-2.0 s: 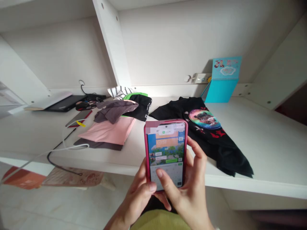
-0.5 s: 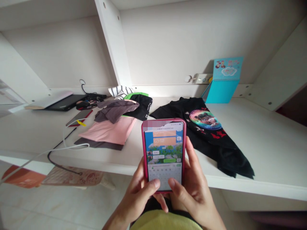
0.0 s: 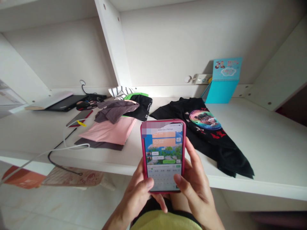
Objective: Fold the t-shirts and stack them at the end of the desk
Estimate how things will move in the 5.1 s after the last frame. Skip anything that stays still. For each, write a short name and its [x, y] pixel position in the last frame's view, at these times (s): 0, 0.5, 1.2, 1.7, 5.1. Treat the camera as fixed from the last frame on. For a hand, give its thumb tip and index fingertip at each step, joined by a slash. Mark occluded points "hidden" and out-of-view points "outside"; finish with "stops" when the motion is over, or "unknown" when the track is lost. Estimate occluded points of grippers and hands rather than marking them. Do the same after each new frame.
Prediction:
smartphone in a red case: [163, 157] [163, 157] [161, 158] [154, 161] [72, 116]
black t-shirt with colorful print: [204, 130] [204, 130] [204, 130] [204, 130] [197, 125]
left hand: [152, 178]/[157, 156] [153, 182]/[158, 156] [149, 180]/[155, 157] [142, 174]/[149, 156] [192, 157]/[198, 144]
right hand: [178, 173]/[184, 142] [181, 167]/[184, 140] [179, 165]/[182, 142] [172, 167]/[171, 144] [209, 126]/[207, 127]

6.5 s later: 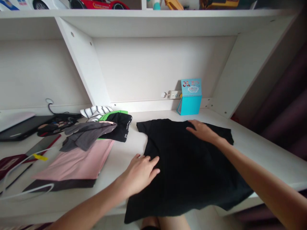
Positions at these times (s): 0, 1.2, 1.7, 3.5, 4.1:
black t-shirt with colorful print: [182, 163] [179, 158] [181, 156] [194, 154] [174, 152]
left hand: [159, 169]/[161, 160] [161, 128]/[159, 121] [164, 126]/[159, 120] [168, 113]/[166, 110] [157, 124]/[154, 118]
right hand: [188, 128]/[189, 120] [174, 130]/[174, 123] [187, 125]/[189, 120] unknown

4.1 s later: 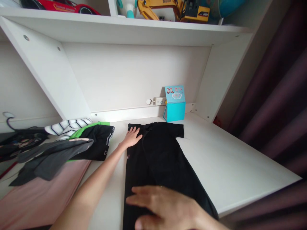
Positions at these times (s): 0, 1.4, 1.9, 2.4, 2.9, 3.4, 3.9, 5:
black t-shirt with colorful print: [161, 165] [159, 171] [158, 168] [162, 169] [162, 171] [161, 170] [152, 173] [149, 173]
left hand: [143, 135]/[140, 128] [145, 140]/[145, 133] [146, 140]/[145, 134] unknown
right hand: [136, 215]/[124, 199] [148, 204]/[143, 182] [169, 192]/[162, 184] [178, 132]/[180, 133] [180, 132]/[183, 135] unknown

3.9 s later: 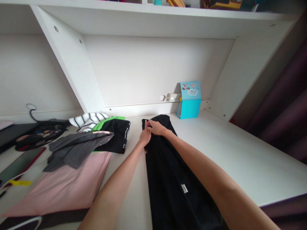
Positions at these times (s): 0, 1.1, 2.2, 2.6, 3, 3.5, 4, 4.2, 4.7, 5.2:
black t-shirt with colorful print: [170, 167] [169, 168] [167, 164] [172, 169] [173, 176] [177, 182] [177, 184] [177, 182] [175, 170] [165, 156]
left hand: [150, 127]/[148, 121] [151, 131]/[152, 129] [172, 127]/[168, 119] [172, 187]/[173, 157] outside/[185, 228] outside/[177, 225] outside outside [157, 155]/[159, 155] [148, 135]/[148, 134]
right hand: [151, 127]/[150, 124] [186, 184]/[178, 165] [195, 211]/[186, 192] [208, 225]/[189, 195] [218, 227]/[198, 219] outside outside/[222, 223] outside/[206, 219] [189, 148]/[183, 147] [167, 132]/[166, 130]

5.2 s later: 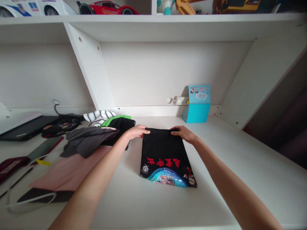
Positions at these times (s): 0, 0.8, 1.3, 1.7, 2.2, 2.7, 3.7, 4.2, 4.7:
black t-shirt with colorful print: [166, 157] [172, 133] [172, 168] [166, 156] [174, 155] [179, 158] hidden [269, 168] [269, 168]
left hand: [151, 134]/[151, 134] [147, 128]/[152, 124] [169, 167]/[172, 155] [163, 157]/[164, 156] [166, 147]/[166, 140] [166, 159]/[166, 147] [165, 158]/[164, 148] [160, 152]/[163, 143] [96, 128]/[98, 130]
right hand: [170, 134]/[169, 132] [187, 141]/[183, 138] [172, 141]/[166, 136] [179, 143]/[175, 139] [170, 165]/[171, 152] [178, 162]/[177, 149] unknown

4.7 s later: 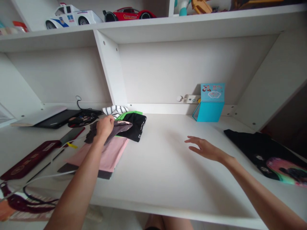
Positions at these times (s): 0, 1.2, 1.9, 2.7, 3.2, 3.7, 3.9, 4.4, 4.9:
dark grey t-shirt: [106, 129] [187, 145] [177, 150] [191, 165] [184, 147] [193, 156] [196, 157] [190, 162] [186, 157]
left hand: [113, 119]/[114, 121] [158, 112]/[156, 109] [164, 157]/[172, 155] [164, 136]/[163, 136] [175, 145]/[177, 140] [164, 144]/[165, 146] [178, 179]/[181, 173] [178, 144]/[174, 134] [158, 129]/[152, 124]
right hand: [189, 147]/[185, 143] [198, 135]/[195, 135] [161, 139]/[158, 140] [194, 147]/[190, 139] [191, 153]/[188, 142] [204, 167]/[199, 152] [200, 168]/[196, 153] [197, 147]/[196, 137] [189, 144]/[191, 135]

